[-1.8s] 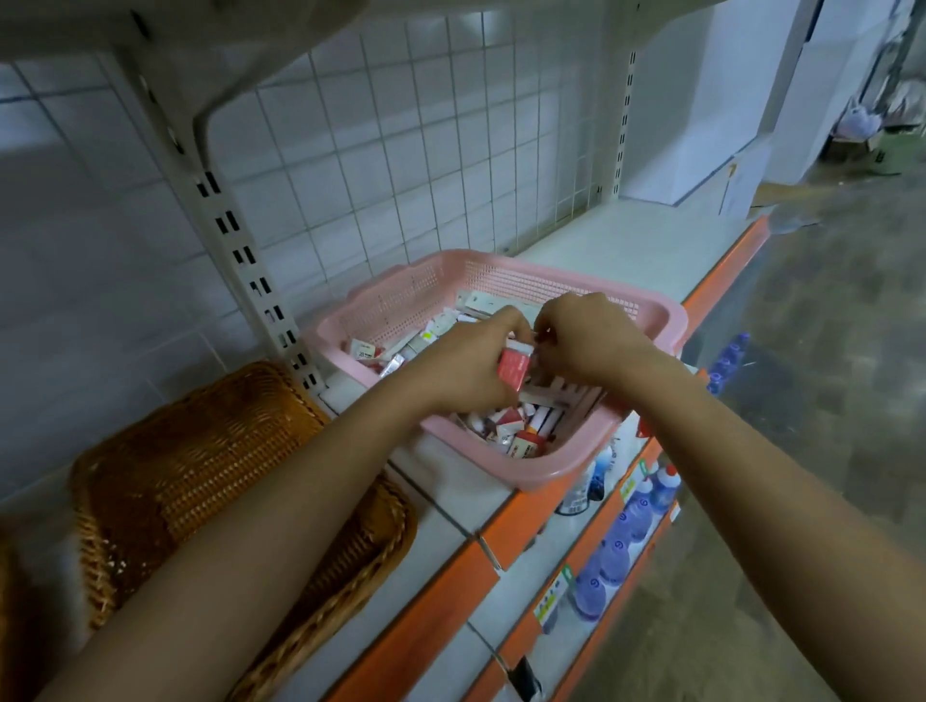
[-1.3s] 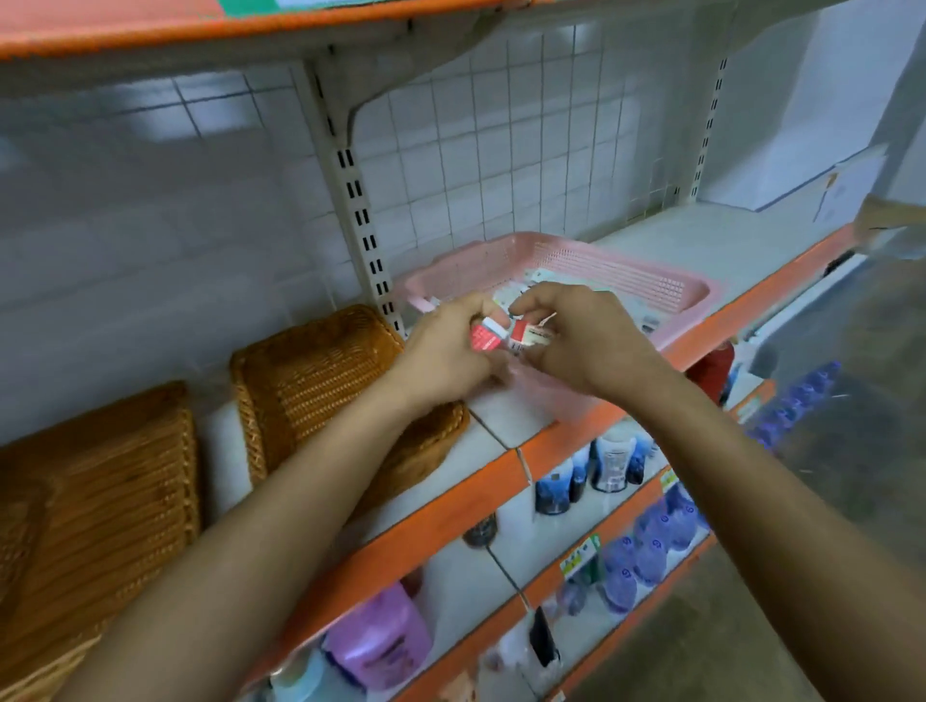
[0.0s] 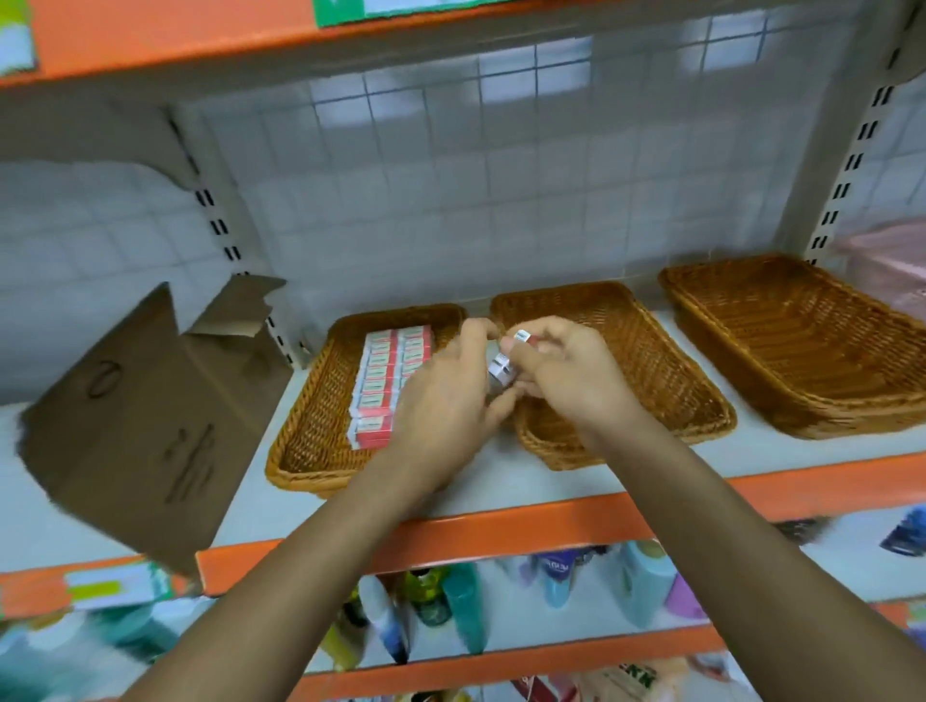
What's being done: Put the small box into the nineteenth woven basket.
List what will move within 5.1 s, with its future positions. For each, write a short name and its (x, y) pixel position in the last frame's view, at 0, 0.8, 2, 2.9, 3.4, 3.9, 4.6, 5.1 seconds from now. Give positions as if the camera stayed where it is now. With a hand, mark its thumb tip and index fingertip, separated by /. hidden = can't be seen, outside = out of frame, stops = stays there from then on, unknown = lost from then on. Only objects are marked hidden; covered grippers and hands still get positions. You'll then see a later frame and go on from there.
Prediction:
small red and white eraser box: (501, 371) (357, 407) (349, 396) (366, 412) (380, 460) (383, 461) (354, 416) (360, 418)
small red and white eraser box: (521, 337) (406, 404) (397, 412) stops
left hand: (521, 380)/(496, 332) (365, 416)/(365, 371) (365, 403)/(354, 375) (367, 410)/(362, 384) (365, 420)/(362, 406) (368, 460)/(392, 448) (351, 390)/(364, 396) (367, 426)/(359, 400)
right hand: (496, 344)/(499, 341) (410, 409)/(410, 373) (384, 419)/(396, 358) (403, 421)/(406, 378) (417, 409)/(414, 392) (416, 418)/(413, 391) (410, 416)/(412, 390) (406, 413)/(414, 386)

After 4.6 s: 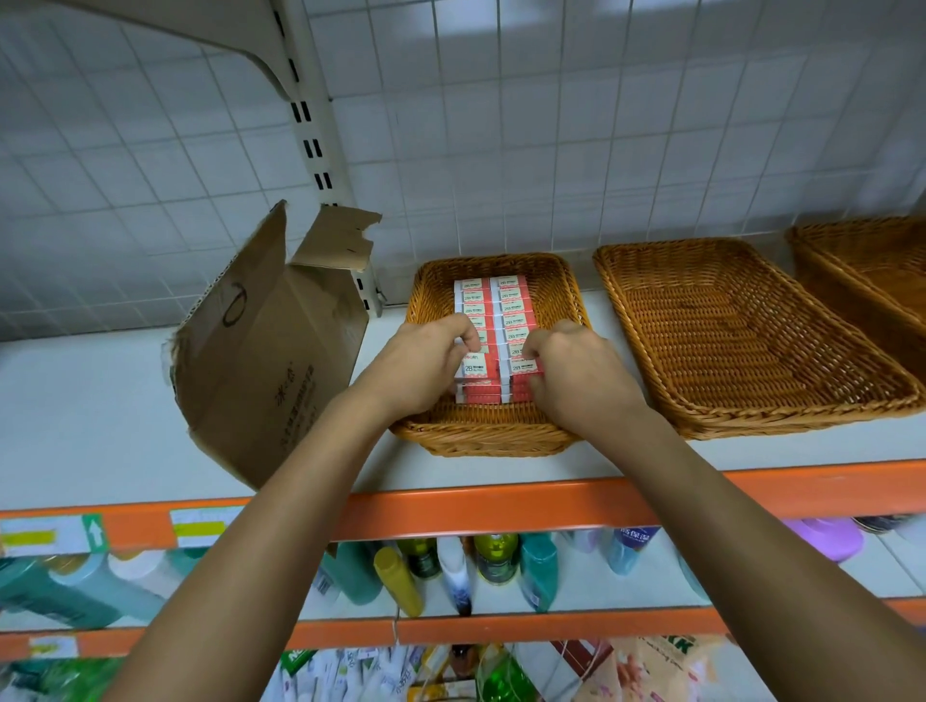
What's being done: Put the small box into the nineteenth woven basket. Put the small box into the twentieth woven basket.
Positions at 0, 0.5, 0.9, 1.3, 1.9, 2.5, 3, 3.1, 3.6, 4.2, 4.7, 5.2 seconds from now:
left hand: (466, 338)/(476, 345) (477, 378)/(465, 350) (475, 382)/(464, 356) (471, 378)/(467, 351) (540, 333)/(523, 313) outside outside outside outside outside outside outside
right hand: (529, 370)/(526, 342) (527, 367)/(532, 338) (528, 367)/(535, 342) (530, 365)/(532, 331) (554, 340)/(551, 302) outside outside outside outside outside outside outside

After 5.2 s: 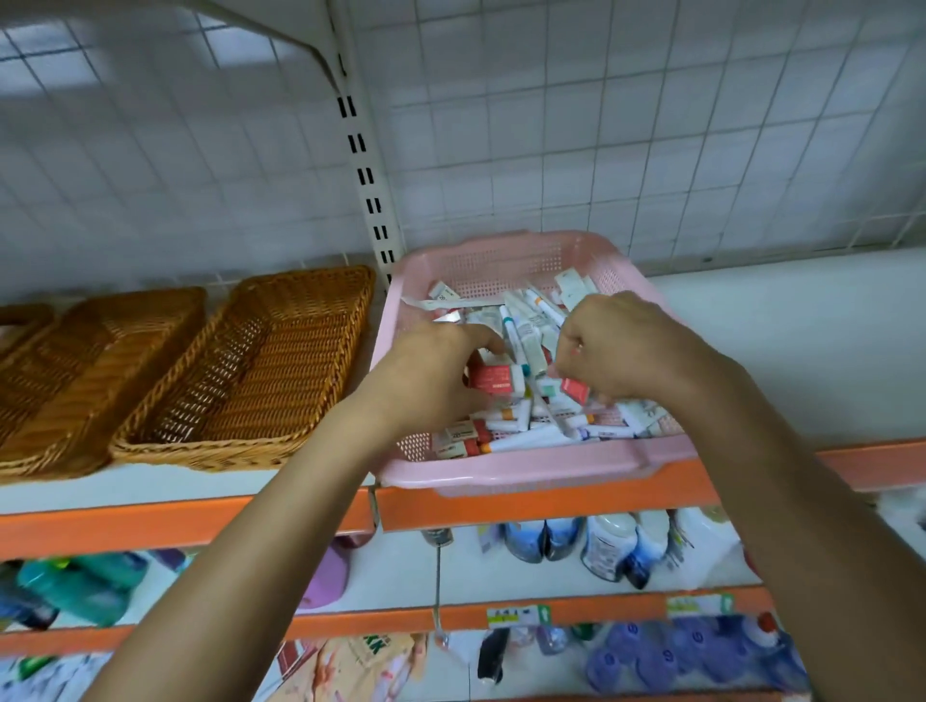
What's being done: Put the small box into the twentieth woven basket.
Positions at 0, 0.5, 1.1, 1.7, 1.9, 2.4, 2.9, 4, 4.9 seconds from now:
small red and white eraser box: (496, 379) (382, 352) outside outside outside outside outside outside outside
small red and white eraser box: (570, 388) (453, 338) (66, 431) outside outside outside outside outside outside
left hand: (494, 396)/(508, 349) (405, 369)/(409, 331) (76, 464)/(81, 429) outside outside outside outside outside outside
right hand: (556, 363)/(571, 372) (450, 316)/(431, 319) (103, 454)/(23, 389) outside outside outside outside outside outside/(10, 309)

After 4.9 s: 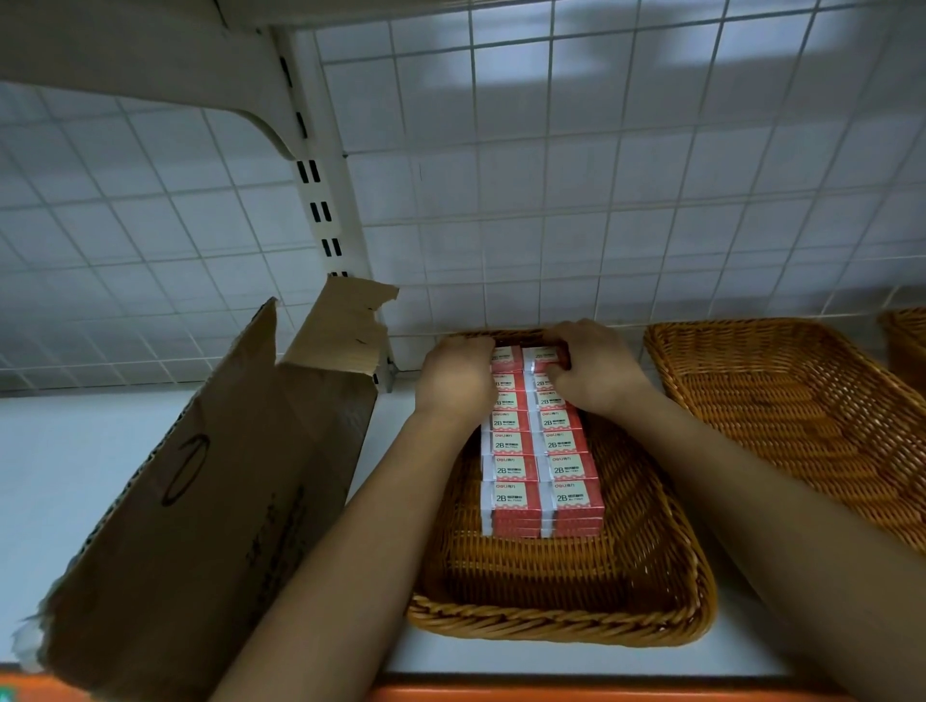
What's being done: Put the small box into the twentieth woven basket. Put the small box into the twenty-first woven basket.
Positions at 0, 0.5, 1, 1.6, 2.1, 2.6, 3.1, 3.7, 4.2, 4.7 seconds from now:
left hand: (493, 354)/(485, 354) (488, 350)/(484, 358) (491, 349)/(484, 357) (546, 324)/(535, 298) outside outside outside outside outside outside
right hand: (539, 361)/(541, 333) (543, 357)/(541, 333) (543, 356)/(543, 331) (575, 331)/(568, 292) outside outside outside outside outside outside

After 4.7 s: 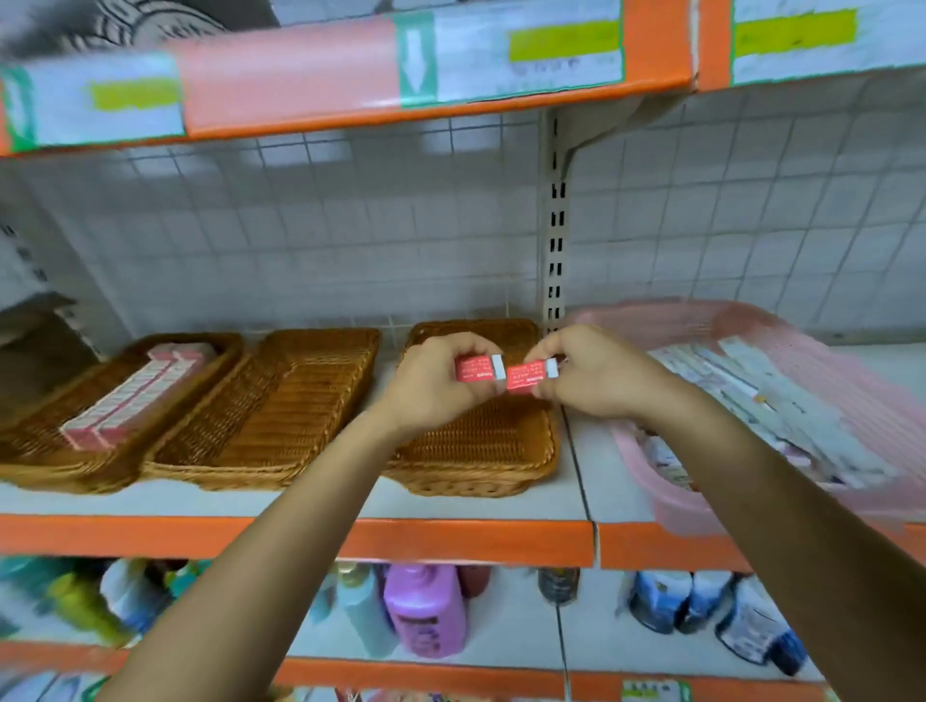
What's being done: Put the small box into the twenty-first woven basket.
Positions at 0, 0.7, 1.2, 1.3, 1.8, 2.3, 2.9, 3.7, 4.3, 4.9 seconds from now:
small red and white eraser box: (479, 368) (144, 447) (82, 411) (83, 400) (106, 366) (112, 347) (149, 352) (144, 352) (144, 344) (156, 361)
small red and white eraser box: (531, 373) (179, 437) (120, 401) (122, 392) (119, 358) (124, 337) (164, 351) (163, 356) (147, 356) (165, 358)
left hand: (504, 384)/(508, 360) (152, 461)/(186, 433) (91, 417)/(120, 396) (95, 406)/(119, 387) (116, 369)/(124, 348) (120, 337)/(125, 322) (140, 359)/(141, 342) (135, 357)/(145, 334) (141, 351)/(142, 332) (143, 360)/(151, 353)
right hand: (529, 390)/(519, 385) (185, 449)/(167, 437) (131, 401)/(115, 401) (129, 382)/(124, 386) (150, 364)/(115, 351) (133, 335)/(142, 338) (173, 355)/(183, 336) (172, 359)/(187, 342) (153, 354)/(162, 328) (175, 365)/(189, 345)

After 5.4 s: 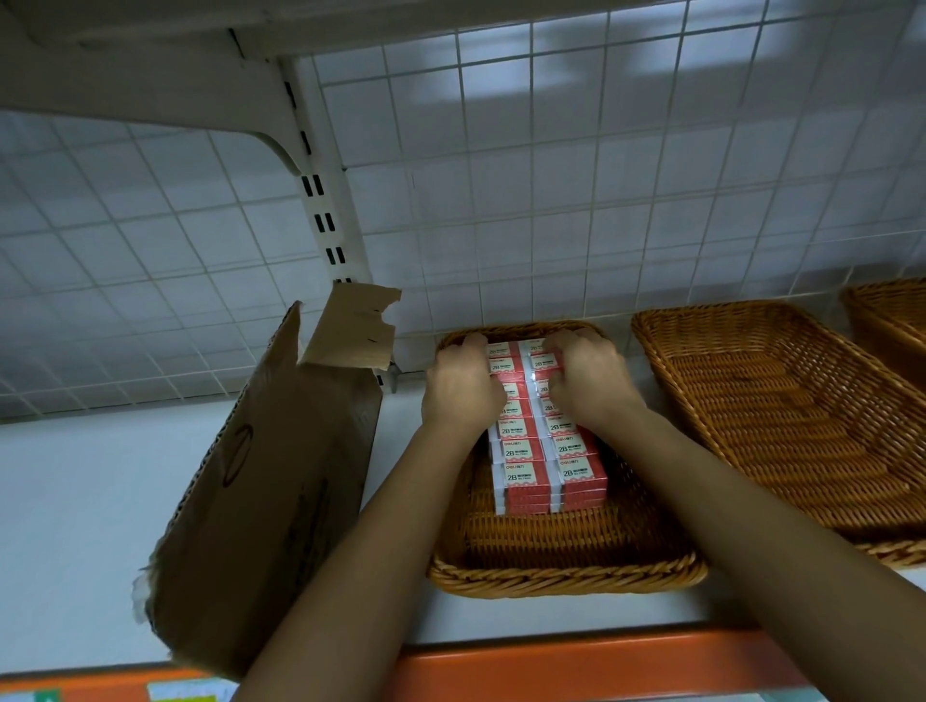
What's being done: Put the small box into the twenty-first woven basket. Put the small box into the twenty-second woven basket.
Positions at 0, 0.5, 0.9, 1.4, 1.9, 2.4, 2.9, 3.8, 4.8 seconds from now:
left hand: (496, 368)/(483, 347) (507, 378)/(494, 344) (506, 376)/(494, 343) (498, 379)/(490, 351) (494, 378)/(488, 356) (496, 378)/(488, 355) (540, 331)/(532, 325) outside outside
right hand: (545, 369)/(545, 341) (541, 369)/(541, 343) (541, 366)/(542, 340) (546, 367)/(543, 341) (544, 369)/(544, 344) (543, 366)/(545, 344) (587, 335)/(583, 299) outside outside

